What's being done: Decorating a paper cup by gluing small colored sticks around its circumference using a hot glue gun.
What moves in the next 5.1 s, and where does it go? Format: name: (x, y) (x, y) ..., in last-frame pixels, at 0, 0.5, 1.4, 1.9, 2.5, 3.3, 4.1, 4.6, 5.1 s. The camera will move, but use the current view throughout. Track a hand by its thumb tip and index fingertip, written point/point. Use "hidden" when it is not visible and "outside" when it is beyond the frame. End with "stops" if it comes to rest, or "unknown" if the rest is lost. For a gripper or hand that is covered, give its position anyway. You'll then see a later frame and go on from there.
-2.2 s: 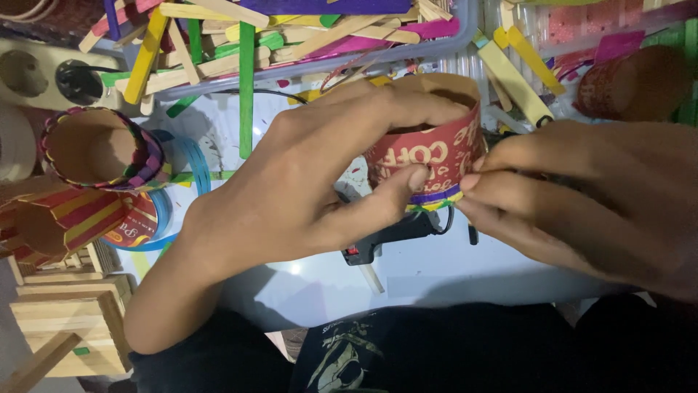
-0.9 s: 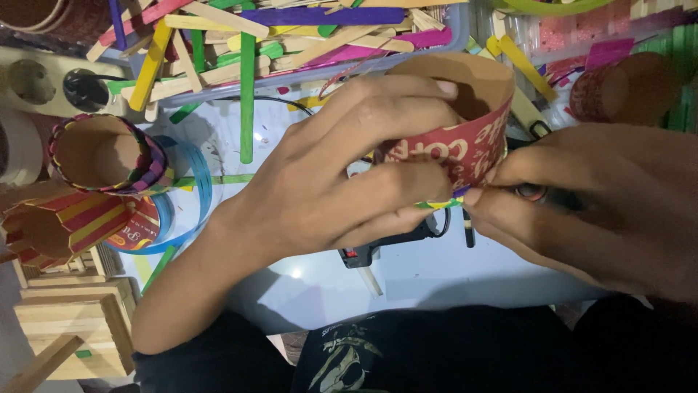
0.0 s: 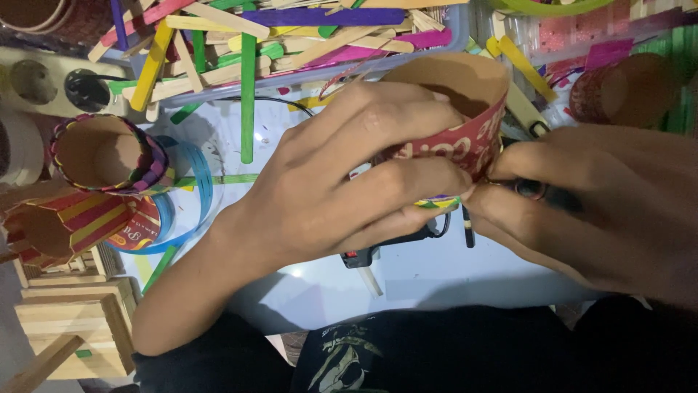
red paper coffee cup with colored stick trim: (450, 129) (456, 123) (468, 138) (466, 135) (458, 123) (437, 155) (450, 121) (467, 100) outside
left hand: (433, 207)/(455, 171) (436, 214)/(457, 180) (469, 205)/(474, 196) (463, 208)/(467, 184) (450, 201)/(435, 174) (457, 208)/(468, 95) (455, 192)/(465, 95) (450, 180)/(440, 156) outside/(272, 37)
right hand: (496, 241)/(472, 195) (472, 207)/(484, 187) (482, 212)/(482, 194) (478, 201)/(488, 185) (488, 178)/(500, 173) (472, 184)/(459, 176) (479, 169)/(472, 158) (487, 156)/(499, 154) (430, 145)/(424, 140)

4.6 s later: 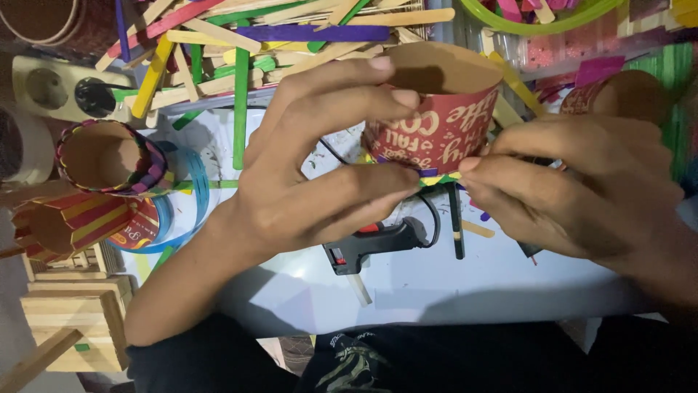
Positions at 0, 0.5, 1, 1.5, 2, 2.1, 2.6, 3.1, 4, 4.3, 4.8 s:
red paper coffee cup with colored stick trim: (436, 115) (264, 9) outside outside stops
purple craft stick: hidden (391, 169) (415, 177) (450, 188) (430, 183) (430, 185) (431, 181) (465, 127) (449, 173) (450, 166) (447, 151)
black hot glue gun: (358, 245) (358, 245) (358, 245) (358, 245) (358, 245) (358, 245) (358, 245) (316, 220) (279, 198) (291, 205) (291, 205)
small black sandpaper block: hidden (415, 182) (415, 182) (415, 182) (415, 182) (415, 182) (415, 182) (415, 182) (415, 182) (422, 165) (419, 165)
left hand: (410, 190)/(408, 167) (287, 18)/(255, 52) (264, 33)/(221, 25) (396, 193)/(388, 197) (412, 219)/(406, 191) (417, 224)/(413, 198) (408, 215)/(407, 194) (431, 227)/(387, 215) (340, 209)/(359, 209) (410, 209)/(435, 177) (396, 195)/(416, 168)
right hand: (467, 168)/(476, 166) (418, 155)/(411, 150) (423, 172)/(422, 162) (430, 217)/(428, 179) (445, 187)/(458, 145) (444, 184)/(459, 148) (497, 150)/(478, 96) (469, 146)/(486, 139) (456, 195)/(457, 173) (459, 186)/(452, 158) (438, 167)/(436, 150)

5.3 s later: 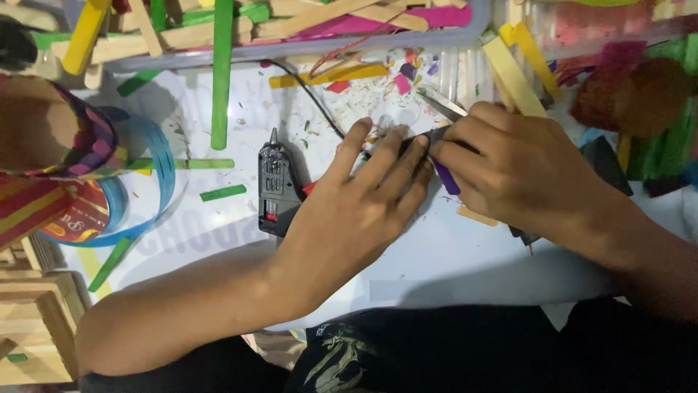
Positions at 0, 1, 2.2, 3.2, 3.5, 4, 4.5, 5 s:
purple craft stick: (445, 177) (457, 161) (461, 159) (453, 169) (458, 178) (461, 179) (451, 170) (463, 152)
left hand: (402, 190)/(427, 156) (396, 198)/(425, 161) (394, 200)/(416, 174) (413, 202)/(411, 176) (396, 198)/(417, 171) (403, 196)/(419, 173) (405, 191)/(415, 179) (403, 192)/(419, 169)
right hand: (457, 155)/(450, 159) (444, 149)/(449, 139) (450, 152)/(450, 139) (441, 150)/(435, 147) (451, 164)/(457, 160) (468, 176)/(444, 153) (454, 151)/(446, 154) (455, 152)/(449, 125)

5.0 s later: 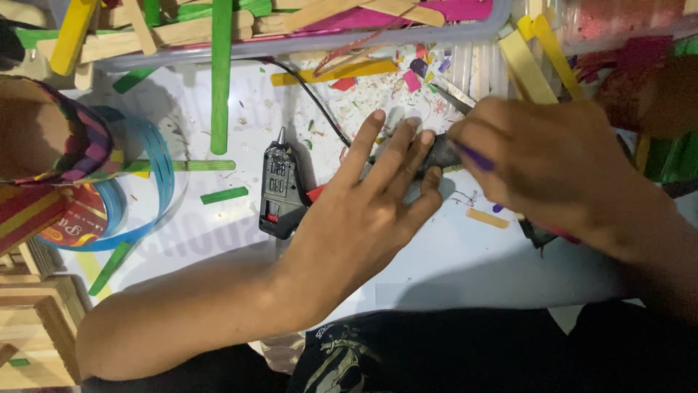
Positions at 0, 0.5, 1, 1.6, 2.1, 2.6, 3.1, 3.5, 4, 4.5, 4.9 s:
purple craft stick: (472, 155) (574, 114) (593, 181) (475, 232) (367, 232) (418, 204) (499, 187) (623, 164) (560, 169) (549, 179) (562, 203)
small black sandpaper block: (438, 152) (451, 155) (460, 166) stops
clear plastic triangle ruler: hidden hidden hidden hidden hidden hidden (553, 256) (599, 156) (610, 142) (582, 190) (549, 233)
left hand: (411, 199)/(427, 175) (455, 193)/(425, 181) (494, 213)/(491, 202) (469, 225)/(485, 197) (348, 177)/(355, 126) (442, 190)/(449, 134) (451, 180)/(463, 138) (539, 194)/(535, 164) (509, 220)/(548, 173) (506, 210)/(521, 167) (515, 230)/(516, 185)
right hand: (464, 154)/(458, 127) (502, 165)/(484, 166) (527, 201)/(489, 172) (490, 206)/(476, 181) (514, 133)/(492, 104) (424, 219)/(394, 152) (572, 275)/(554, 252) (611, 168)/(658, 159) (620, 157)/(649, 105) (591, 192)/(569, 151) (571, 209)/(562, 183)

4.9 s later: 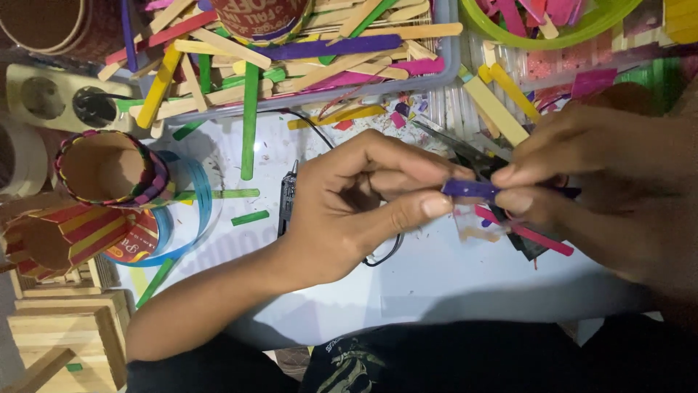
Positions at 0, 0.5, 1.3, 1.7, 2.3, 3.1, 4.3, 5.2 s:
purple craft stick: (485, 190) (484, 178) (470, 186) (467, 182) (466, 183) (468, 199) (467, 204) (460, 205)
clear plastic triangle ruler: (480, 213) (474, 204) (461, 208) (463, 210) (461, 212) (455, 220) (451, 224) (447, 227)
left hand: (443, 206)/(438, 173) (444, 207)/(450, 132) (445, 193)/(457, 158) (441, 193)/(454, 166) (444, 195)/(457, 172) (442, 196)/(455, 162) (445, 196)/(459, 166) (448, 197)/(455, 170)
right hand: (506, 199)/(496, 180) (505, 183)/(483, 159) (476, 198)/(470, 178) (479, 205)/(467, 180) (476, 207)/(467, 181) (470, 213)/(467, 183) (461, 216)/(464, 197) (459, 215)/(461, 197)

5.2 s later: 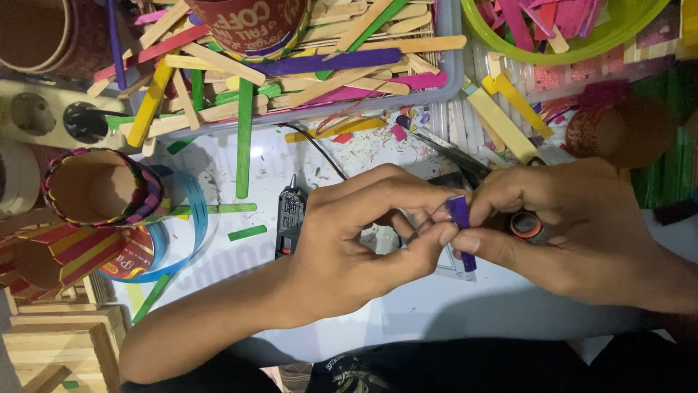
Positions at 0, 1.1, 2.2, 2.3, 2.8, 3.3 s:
left hand: (450, 229)/(457, 201) (445, 225)/(451, 201) (437, 220)/(440, 195) (436, 221)/(441, 197) (436, 224)/(437, 201) (440, 225)/(439, 199)
right hand: (461, 240)/(464, 220) (459, 236)/(460, 215) (486, 230)/(458, 190) (476, 229)/(466, 197) (596, 292)/(557, 255) unknown

